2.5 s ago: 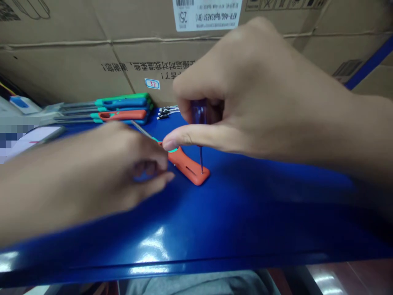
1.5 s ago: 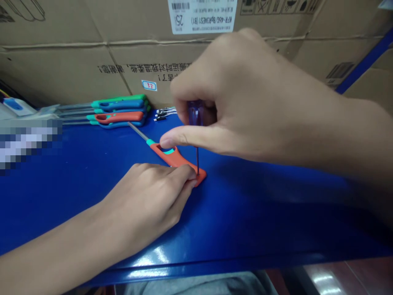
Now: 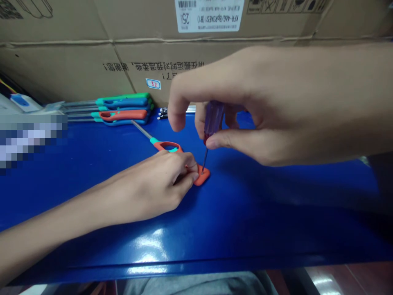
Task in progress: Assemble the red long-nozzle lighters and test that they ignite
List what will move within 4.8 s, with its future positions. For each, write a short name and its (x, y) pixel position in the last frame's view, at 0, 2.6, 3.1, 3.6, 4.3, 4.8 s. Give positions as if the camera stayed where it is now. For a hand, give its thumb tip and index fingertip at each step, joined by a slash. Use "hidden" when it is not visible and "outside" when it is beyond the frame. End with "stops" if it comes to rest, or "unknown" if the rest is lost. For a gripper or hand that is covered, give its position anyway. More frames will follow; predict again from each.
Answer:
purple-handled screwdriver: (211, 129) (205, 130) (209, 124) (195, 139) (198, 137) (198, 135)
orange long-nozzle lighter: (175, 154) (177, 156) (178, 155) (168, 163) (158, 163) (160, 162)
right hand: (217, 135)/(187, 130) (189, 152)/(208, 141) (176, 147)/(189, 111) (208, 132)/(185, 103) (150, 124)/(207, 125) (206, 118)/(181, 108)

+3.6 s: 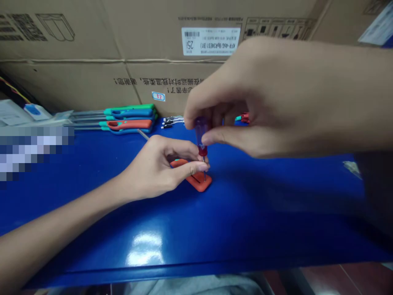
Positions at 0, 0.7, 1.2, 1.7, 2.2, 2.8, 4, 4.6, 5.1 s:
purple-handled screwdriver: (203, 145) (205, 143) (206, 141) (210, 143) (206, 142) (210, 146) (212, 143) (212, 143) (209, 144)
orange long-nozzle lighter: (179, 166) (171, 165) (173, 164) (173, 164) (172, 163) (171, 165) (166, 171) stops
left hand: (208, 167)/(206, 167) (214, 165)/(207, 155) (208, 159)/(211, 162) unknown
right hand: (216, 138)/(197, 114) (168, 130)/(213, 133) (215, 126)/(193, 118) (192, 129)/(229, 125) (214, 124)/(219, 131) (213, 130)/(201, 132) (224, 146)/(212, 151) (214, 148)/(214, 150) (216, 144)/(211, 147)

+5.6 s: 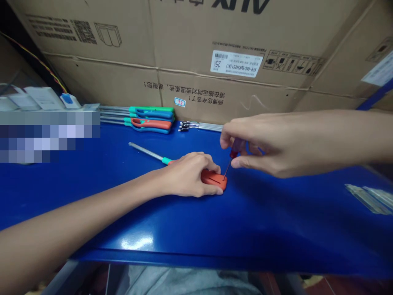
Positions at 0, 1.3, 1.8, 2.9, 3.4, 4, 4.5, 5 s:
purple-handled screwdriver: (234, 152) (241, 153) (240, 148) (247, 146) (235, 165) (235, 165) (235, 166) (238, 167)
orange long-nozzle lighter: (193, 172) (194, 172) (193, 173) (184, 154) stops
left hand: (222, 192)/(217, 180) (224, 191)/(220, 178) (224, 191)/(219, 178) (211, 160)/(204, 151) (214, 156)/(208, 150) (211, 156)/(205, 149) stops
right hand: (238, 159)/(233, 158) (247, 162)/(244, 166) (235, 157)/(243, 163) (253, 152)/(241, 156) (227, 164)/(222, 168) (228, 167)/(224, 171) (228, 168)/(225, 173) (231, 171)/(227, 176)

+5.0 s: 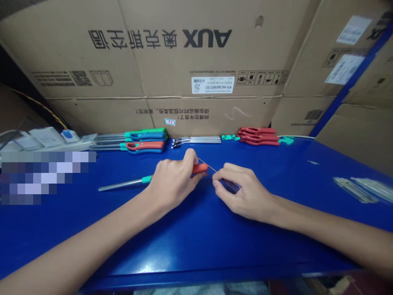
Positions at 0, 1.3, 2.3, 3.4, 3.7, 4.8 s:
purple-handled screwdriver: (222, 179) (223, 168) (253, 145) (231, 159) (225, 169) (224, 172)
orange long-nozzle lighter: (174, 174) (189, 188) (202, 168) (128, 134) (143, 151) (152, 173)
left hand: (198, 171)/(191, 163) (220, 192)/(213, 170) (208, 183)/(204, 161) (152, 144)/(141, 131) (158, 156)/(155, 151) (161, 181)/(163, 170)
right hand: (216, 183)/(214, 189) (218, 186)/(212, 180) (237, 146)/(238, 152) (226, 169)/(222, 167) (221, 179)/(216, 174) (222, 182)/(216, 178)

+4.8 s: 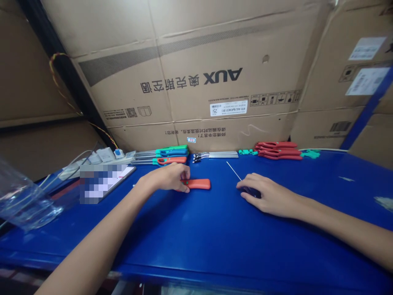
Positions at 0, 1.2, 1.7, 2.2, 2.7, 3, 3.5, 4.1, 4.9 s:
purple-handled screwdriver: (244, 184) (244, 185) (244, 185) (244, 185) (283, 144) (274, 147) (255, 172) (252, 156) (230, 190)
orange long-nozzle lighter: (182, 184) (170, 156) stops
red lighter shell half: hidden hidden hidden hidden hidden (272, 151) (249, 176) (245, 187) (240, 187)
red lighter shell half: hidden hidden hidden hidden hidden (272, 153) (249, 179) (245, 191) (240, 191)
left hand: (188, 191)/(188, 181) (174, 163)/(173, 157) (174, 162)/(173, 156) (175, 160)/(174, 155) (208, 174)/(211, 173) (209, 178)/(214, 178) (233, 192)/(228, 169) (225, 186)/(227, 187) (227, 194)/(224, 197)
right hand: (242, 194)/(236, 190) (242, 195)/(237, 192) (242, 194)/(237, 191) (242, 195)/(236, 192) (275, 150)/(276, 151) (270, 153)/(273, 157) (251, 182)/(256, 187) (248, 167)/(244, 168) (234, 194)/(229, 197)

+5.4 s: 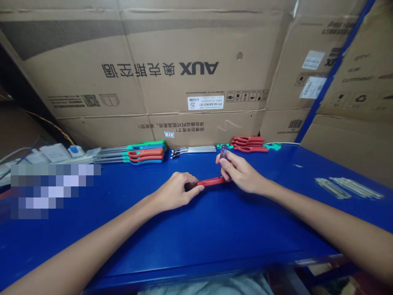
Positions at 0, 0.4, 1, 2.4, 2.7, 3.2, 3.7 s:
purple-handled screwdriver: (223, 154) (205, 193) (220, 161) (223, 173) (227, 175) (225, 182) hidden
red lighter shell half: (212, 180) (219, 177) (217, 169) (218, 178) (218, 179) (216, 181) (215, 180)
red lighter shell half: (212, 184) (206, 183) (215, 184) (219, 190) (218, 191) (216, 191) (215, 190)
left hand: (204, 187)/(197, 194) (202, 186)/(204, 187) (202, 188)/(200, 190) (192, 191)/(195, 190) (198, 183)/(199, 183) (195, 184)/(195, 187) (195, 185)/(193, 187)
right hand: (220, 161)/(217, 167) (215, 195)/(209, 197) (218, 166)/(219, 171) (228, 174)/(219, 175) (224, 183)/(220, 180) (227, 186)/(217, 185) unknown

